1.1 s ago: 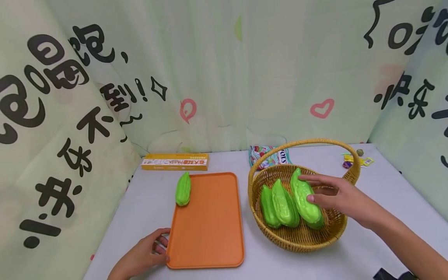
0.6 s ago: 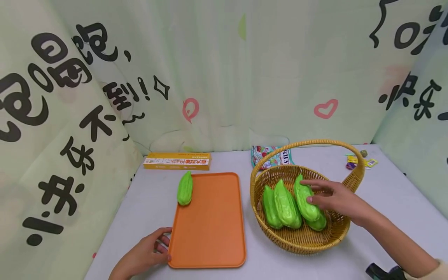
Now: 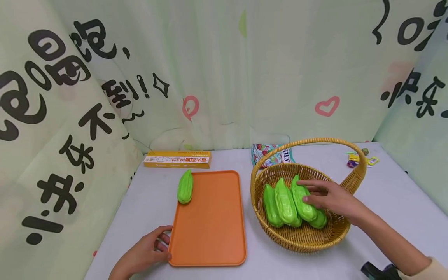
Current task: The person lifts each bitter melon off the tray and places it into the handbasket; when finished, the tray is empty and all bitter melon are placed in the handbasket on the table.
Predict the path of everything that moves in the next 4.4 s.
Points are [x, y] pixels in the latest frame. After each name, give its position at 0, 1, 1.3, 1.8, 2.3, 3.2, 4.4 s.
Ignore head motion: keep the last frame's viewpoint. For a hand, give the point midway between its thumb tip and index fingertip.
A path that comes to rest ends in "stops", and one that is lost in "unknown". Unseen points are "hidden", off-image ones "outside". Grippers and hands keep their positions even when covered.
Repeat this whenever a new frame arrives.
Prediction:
green bitter melon: [185, 187] [185, 187] [185, 187] [185, 187] [185, 187] [184, 189] [174, 193]
right hand: [304, 188] [306, 187] [305, 185] [234, 198] [191, 176] [188, 180] [176, 185]

